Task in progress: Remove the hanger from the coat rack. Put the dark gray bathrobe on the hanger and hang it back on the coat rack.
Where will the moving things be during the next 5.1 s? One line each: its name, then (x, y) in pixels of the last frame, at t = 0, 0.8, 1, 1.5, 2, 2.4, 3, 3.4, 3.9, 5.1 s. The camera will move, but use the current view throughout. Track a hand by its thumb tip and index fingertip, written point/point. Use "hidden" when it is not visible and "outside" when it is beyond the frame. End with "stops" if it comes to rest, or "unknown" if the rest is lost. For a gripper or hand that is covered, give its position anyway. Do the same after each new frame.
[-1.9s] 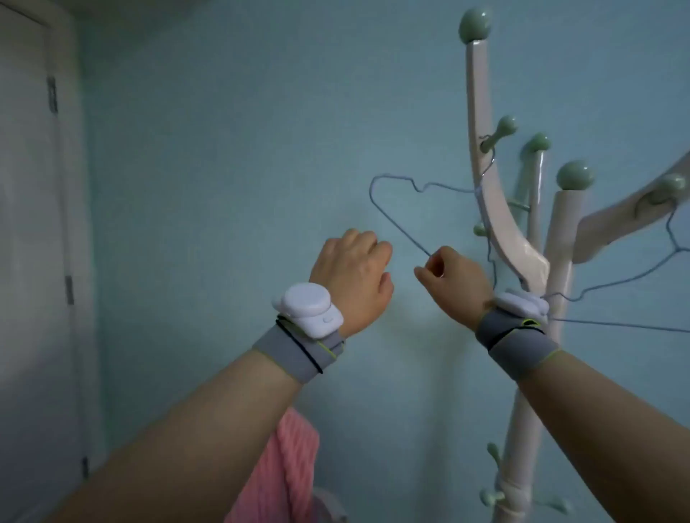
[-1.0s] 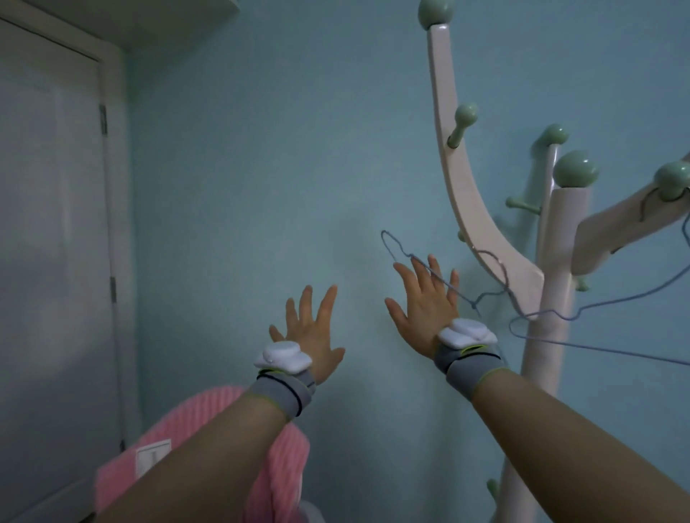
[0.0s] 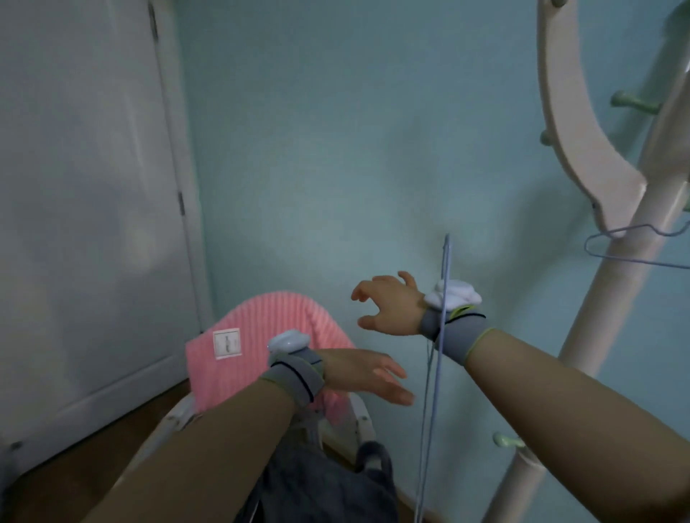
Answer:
light purple wire hanger: (436, 377) (217, 347) (227, 355) (252, 428) (252, 505) (235, 504) (299, 359) (375, 275) (342, 349) (341, 353)
dark gray bathrobe: (323, 485) (323, 485) (323, 485) (323, 485) outside outside (300, 439) (328, 358) (275, 389) (299, 406)
left hand: (424, 409)/(409, 382) (205, 330)/(186, 349) (203, 346)/(181, 363) (231, 427)/(229, 440) (186, 448)/(182, 458) (186, 438)/(184, 448) (240, 409)/(249, 362) (234, 256)/(239, 264) (235, 289)/(233, 294) (253, 296)/(252, 303)
right hand: (357, 318)/(351, 293) (234, 337)/(220, 360) (243, 363)/(250, 385) (280, 393)/(276, 393) (246, 448)/(252, 460) (238, 456)/(252, 453) (303, 316)/(287, 310) (368, 216)/(364, 216) (315, 307)/(318, 271) (308, 312)/(317, 291)

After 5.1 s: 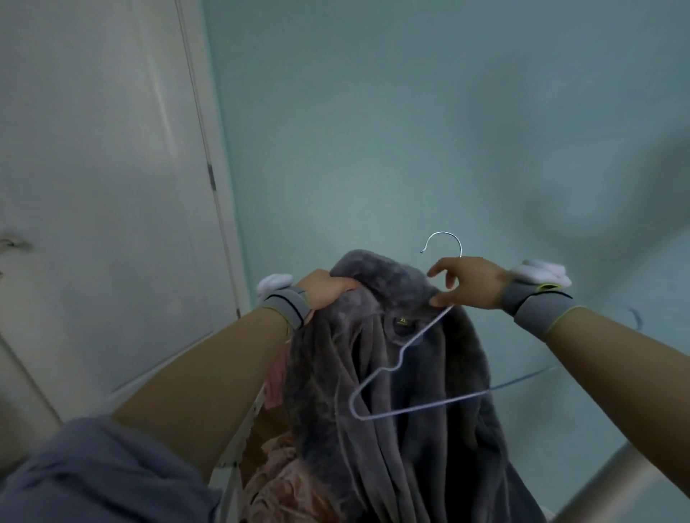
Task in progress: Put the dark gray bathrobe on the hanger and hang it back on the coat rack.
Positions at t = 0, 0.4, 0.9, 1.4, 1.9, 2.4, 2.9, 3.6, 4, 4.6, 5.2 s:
light purple wire hanger: (474, 345) (470, 330) (434, 349) (459, 319) (406, 275) (398, 278) (402, 323) (458, 324) (610, 265) outside outside
dark gray bathrobe: (404, 399) (396, 411) (393, 419) (412, 410) (408, 419) (395, 423) (435, 411) (462, 411) (594, 377) outside outside
left hand: (359, 282)/(350, 289) (374, 290)/(368, 289) (381, 315)/(370, 319) (397, 344)/(366, 308) (337, 312)/(338, 310) (320, 305)/(323, 305) (343, 302)/(333, 306) (372, 282)/(378, 293) (518, 220)/(497, 236) outside outside
right hand: (430, 299)/(428, 274) (428, 275)/(434, 245) (411, 304)/(403, 301) (427, 280)/(414, 266) (483, 286)/(490, 255) (409, 387)/(435, 364) (516, 333)/(522, 336) (472, 304)/(484, 288) (635, 233)/(666, 251) outside outside

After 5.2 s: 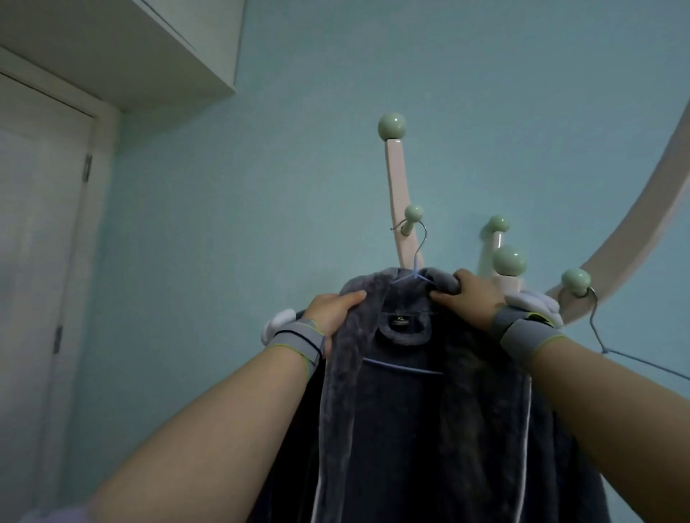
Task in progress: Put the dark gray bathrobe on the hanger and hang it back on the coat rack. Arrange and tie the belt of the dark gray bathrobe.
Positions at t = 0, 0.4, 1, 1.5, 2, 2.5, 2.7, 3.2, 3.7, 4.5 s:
light purple wire hanger: (408, 318) (411, 305) (397, 352) stops
dark gray bathrobe: (426, 415) (411, 388) (393, 433) (388, 443) (378, 448) (384, 450) (368, 448) (349, 495) (392, 510) outside
left hand: (365, 298)/(366, 308) (368, 235)/(372, 240) (378, 342)/(378, 338) (363, 368)/(375, 359) (375, 394)/(389, 377) (284, 342)/(305, 362) (270, 322)/(278, 338) (287, 380)/(283, 366) (239, 490)/(244, 472) outside
right hand: (429, 291)/(447, 289) (457, 276)/(453, 287) (438, 349)/(484, 323) (414, 351)/(411, 337) (363, 342)/(416, 320) (372, 345)/(382, 325) (377, 358)/(385, 338) (372, 375)/(397, 357) outside outside

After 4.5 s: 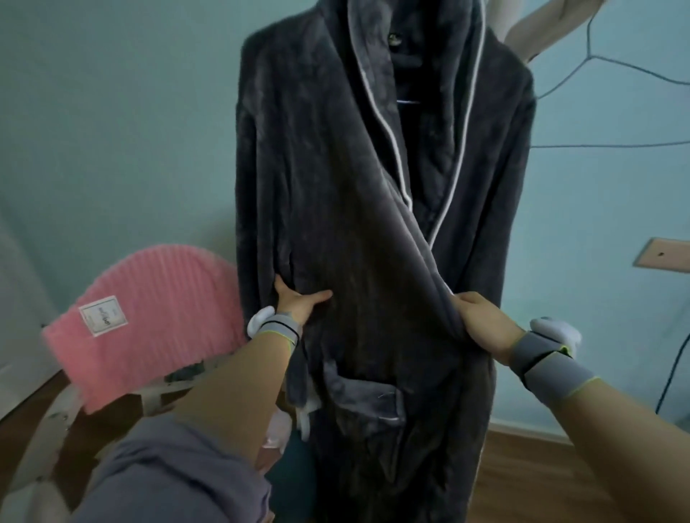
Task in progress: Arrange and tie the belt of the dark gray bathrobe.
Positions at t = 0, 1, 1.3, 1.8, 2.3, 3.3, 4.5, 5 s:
dark gray bathrobe: (383, 253) (374, 251) (359, 248) (368, 249) (370, 250) (371, 252) (373, 258) (367, 257)
left hand: (332, 291)/(284, 274) (338, 389)/(318, 370) (281, 375)/(281, 372) (341, 424)/(358, 380) (363, 423)/(359, 413) (375, 345)/(387, 360) (371, 370)/(379, 343) (325, 368)/(307, 365)
right hand: (437, 291)/(434, 318) (335, 359)/(328, 353) (340, 341)/(331, 337) (334, 372)/(329, 377) (387, 351)/(376, 353) (377, 359)/(371, 348) (373, 344)/(377, 347) (476, 316)/(475, 313)

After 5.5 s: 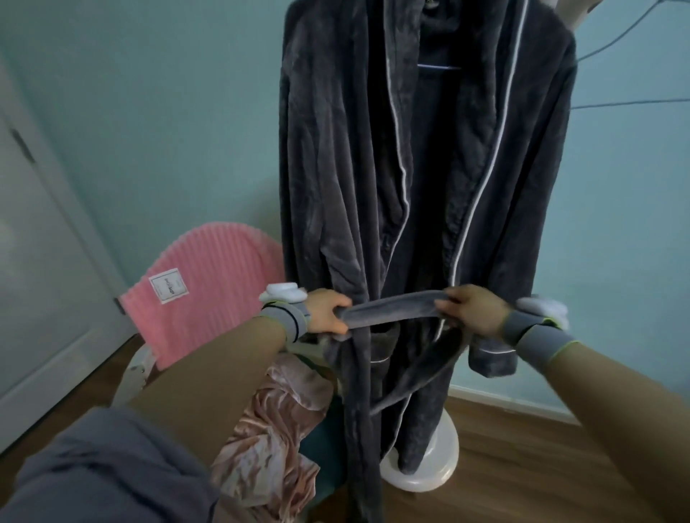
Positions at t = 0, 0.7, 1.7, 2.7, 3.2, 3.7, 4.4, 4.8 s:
dark gray bathrobe: (415, 226) (408, 229) (427, 229) (450, 234) (435, 242) (432, 247) (433, 236) (430, 243)
left hand: (346, 333)/(344, 323) (307, 299)/(312, 300) (414, 291)/(401, 290) (418, 321)/(412, 305) (432, 319)/(426, 306) (453, 327)/(421, 310) (506, 328)/(507, 323) (497, 339)/(491, 331)
right hand: (433, 300)/(436, 313) (415, 337)/(422, 355) (508, 271)/(501, 257) (528, 314)/(511, 302) (451, 340)/(448, 352) (549, 322)/(538, 322) (536, 329)/(522, 357) (558, 351)/(547, 342)

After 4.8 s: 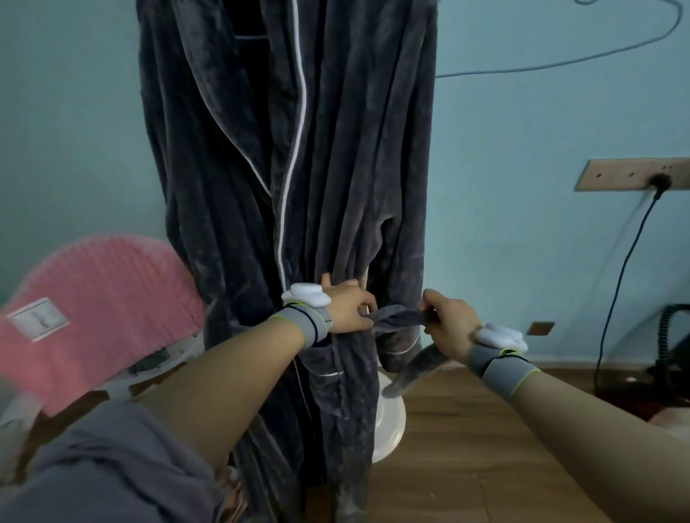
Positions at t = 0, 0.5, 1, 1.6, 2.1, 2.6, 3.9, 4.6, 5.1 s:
dark gray bathrobe: (302, 232) (301, 231) (296, 235) (289, 229) (306, 240) (317, 252) (292, 255) (303, 228) (322, 231)
left hand: (378, 319)/(376, 311) (389, 328)/(383, 326) (376, 318)/(369, 321) (354, 306)/(354, 300) (324, 339)/(334, 335) (249, 328)/(202, 313) (310, 366)/(312, 363) (364, 317)/(372, 351) (376, 310)/(387, 311)
right hand: (432, 320)/(421, 314) (406, 319)/(416, 334) (408, 328)/(419, 328) (416, 243)/(426, 258) (335, 320)/(327, 346) (347, 341)/(347, 380) (314, 356)/(323, 358) (347, 357)/(359, 374) (361, 368)/(364, 354)

